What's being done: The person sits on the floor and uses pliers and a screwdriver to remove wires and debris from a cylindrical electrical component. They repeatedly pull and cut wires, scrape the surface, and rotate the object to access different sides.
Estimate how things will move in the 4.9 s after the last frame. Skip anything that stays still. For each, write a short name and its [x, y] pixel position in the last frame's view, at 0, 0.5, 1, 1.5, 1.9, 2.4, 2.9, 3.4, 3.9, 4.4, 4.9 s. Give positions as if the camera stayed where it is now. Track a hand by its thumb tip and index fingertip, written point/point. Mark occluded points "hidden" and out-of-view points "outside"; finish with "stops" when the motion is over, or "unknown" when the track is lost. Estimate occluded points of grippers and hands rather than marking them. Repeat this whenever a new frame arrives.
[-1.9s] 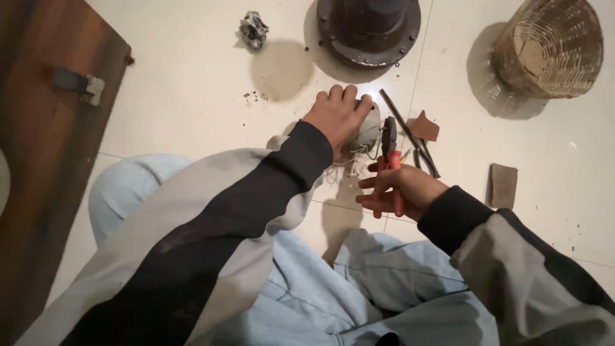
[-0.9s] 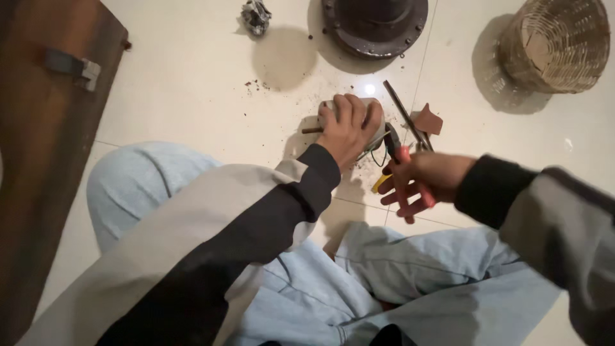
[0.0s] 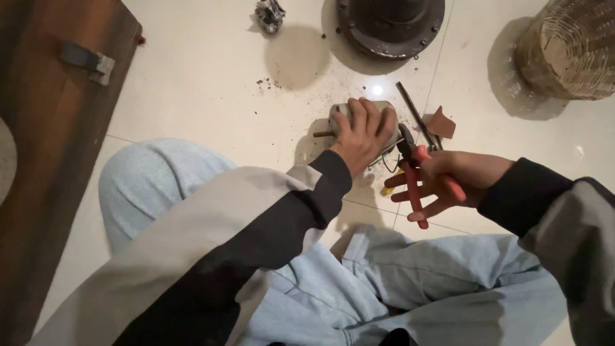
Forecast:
red-handled pliers: [416, 166] [405, 172] [402, 181] [403, 185] [407, 186] [416, 192] [412, 186] [406, 188] [404, 188] [413, 188] [414, 190]
right hand: [424, 173]/[395, 167] [402, 191]/[386, 184] [394, 194]/[389, 186] [394, 191]/[383, 194] [396, 193]/[389, 195] [416, 212]/[398, 196] [413, 206]/[392, 192] [395, 211]/[392, 200] [386, 196]/[386, 195] [401, 205]/[397, 191] [403, 208]/[399, 193]

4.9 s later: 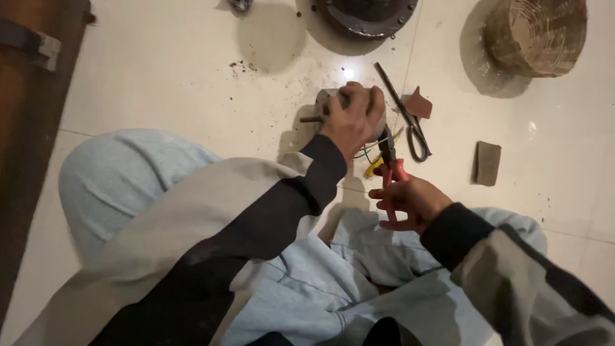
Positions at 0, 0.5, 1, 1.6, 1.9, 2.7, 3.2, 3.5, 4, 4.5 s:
red-handled pliers: [393, 171] [389, 169] [389, 172] [383, 181] [379, 180] [380, 154] [379, 144] [376, 143] [372, 134] [382, 130]
grey cylindrical motor with wires: [351, 115] [350, 115] [351, 116] [350, 119] [352, 118] [358, 109] [359, 102] [359, 102] [353, 94] [346, 108]
left hand: [359, 114]/[371, 84] [359, 117]/[371, 84] [362, 117]/[371, 87] [363, 116]/[370, 90] [366, 111]/[375, 91] [348, 98]/[367, 74] [345, 108]/[364, 67] [341, 113]/[366, 70] [336, 122]/[364, 57] [334, 121]/[354, 80]
right hand: [383, 189]/[379, 175] [367, 181]/[370, 186] [371, 180]/[372, 187] [363, 183]/[369, 193] [360, 184]/[366, 196] [358, 156]/[359, 169] [358, 147]/[359, 158] [356, 144]/[356, 155] [353, 134]/[350, 146] [360, 139]/[374, 153]

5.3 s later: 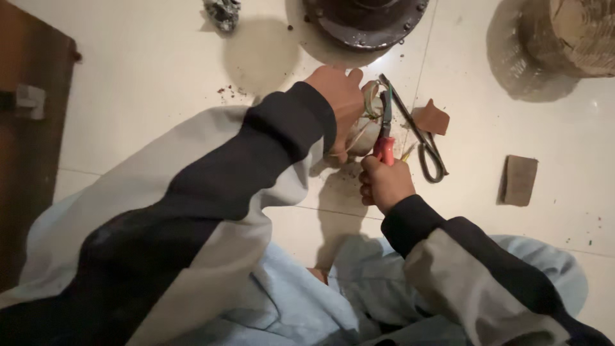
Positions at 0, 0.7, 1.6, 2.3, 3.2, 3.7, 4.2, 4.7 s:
red-handled pliers: [384, 145] [378, 132] [414, 136] hidden [355, 150] [344, 142] [340, 141] [337, 142]
grey cylindrical motor with wires: [353, 122] [348, 110] [364, 126] [383, 105] [330, 123] [322, 105] [319, 104] [313, 80]
left hand: [337, 158]/[356, 87] [345, 128]/[361, 71] [402, 114]/[384, 88] [413, 86]/[405, 76] [324, 157]/[340, 95] [326, 128]/[338, 66] [321, 129]/[344, 69] [317, 112]/[328, 47]
right hand: [364, 163]/[368, 168] [361, 148]/[360, 156] [394, 161]/[409, 160] [399, 144]/[402, 147] [336, 155]/[341, 176] [333, 157]/[334, 169] [327, 156]/[330, 168] [323, 154]/[332, 167]

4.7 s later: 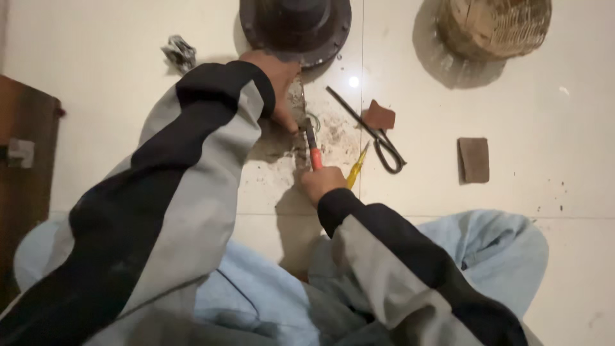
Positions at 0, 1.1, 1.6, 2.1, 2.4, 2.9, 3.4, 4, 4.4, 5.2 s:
red-handled pliers: [315, 158] [324, 151] [324, 171] [325, 156] [324, 147] [326, 134] [325, 148] [333, 136] [329, 140] [352, 139]
grey cylindrical motor with wires: [280, 104] [281, 105] [282, 129] [281, 124] [285, 116] [288, 111] [288, 138] [295, 130] [292, 126] [316, 131]
left hand: [287, 131]/[289, 74] [281, 133]/[280, 73] [279, 159]/[279, 118] [287, 117]/[289, 91] [285, 127]/[292, 85] [277, 142]/[290, 84] [289, 155]/[292, 109] [296, 162]/[295, 102] [285, 156]/[288, 105] [319, 117]/[318, 100]
right hand: [304, 170]/[316, 182] [312, 168]/[320, 181] [311, 186]/[317, 191] [309, 174]/[317, 185] [308, 163]/[313, 173] [313, 147]/[315, 151] [312, 168]/[319, 176] [318, 155]/[325, 164] [314, 158]/[326, 170] [341, 159]/[347, 162]

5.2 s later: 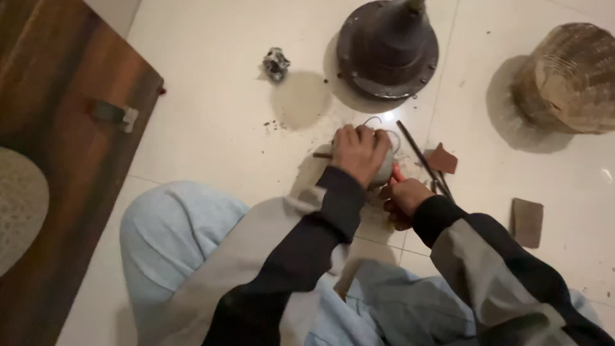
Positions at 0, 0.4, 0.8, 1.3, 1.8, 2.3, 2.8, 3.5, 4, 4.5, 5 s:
red-handled pliers: [396, 173] [387, 174] [385, 176] [390, 179] [383, 177] [387, 178] [374, 168] [389, 169] [386, 174] [380, 162] [403, 163]
grey cylindrical motor with wires: [364, 158] [362, 138] [356, 148] [355, 135] [349, 128] [343, 138] [338, 126] [341, 132] [342, 132] [342, 129] [352, 133]
left hand: [371, 145]/[373, 129] [352, 163]/[368, 113] [364, 147]/[370, 121] [360, 167]/[362, 112] [364, 116]/[373, 84] [345, 164]/[346, 116] [343, 156]/[346, 107] [348, 163]/[348, 109] [348, 163]/[348, 108] [357, 119]/[363, 79] [366, 124]/[339, 107]
right hand: [380, 190]/[386, 194] [376, 189]/[383, 201] [373, 198]/[382, 201] [376, 202]/[385, 211] [369, 196]/[372, 203] [372, 198]/[384, 207] [365, 183]/[365, 183] [384, 196]/[375, 176] [385, 202]/[374, 179] [373, 183]/[369, 171] [394, 181]/[390, 178]

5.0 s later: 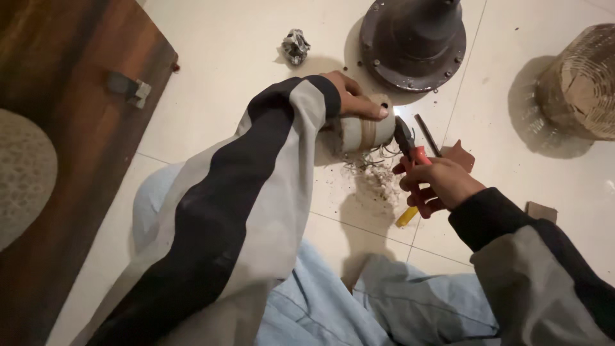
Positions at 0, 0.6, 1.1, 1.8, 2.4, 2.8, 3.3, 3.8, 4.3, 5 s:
red-handled pliers: [415, 160] [401, 177] [387, 179] [390, 175] [389, 174] [393, 171] [391, 174] [392, 172] [397, 171] [397, 171]
left hand: [381, 116]/[353, 98] [383, 130]/[370, 98] [379, 136]/[374, 102] [373, 153]/[378, 97] [371, 116]/[377, 95] [376, 113]/[381, 95] [379, 116]/[385, 96] [379, 111]/[384, 93] stops
right hand: [405, 177]/[400, 174] [395, 201]/[384, 183] [374, 200]/[375, 188] [374, 180]/[370, 190] [373, 183]/[370, 186] [377, 185]/[377, 193] [378, 188]/[383, 189] [377, 171]/[389, 174] [381, 184]/[382, 175] [375, 175]/[378, 193]

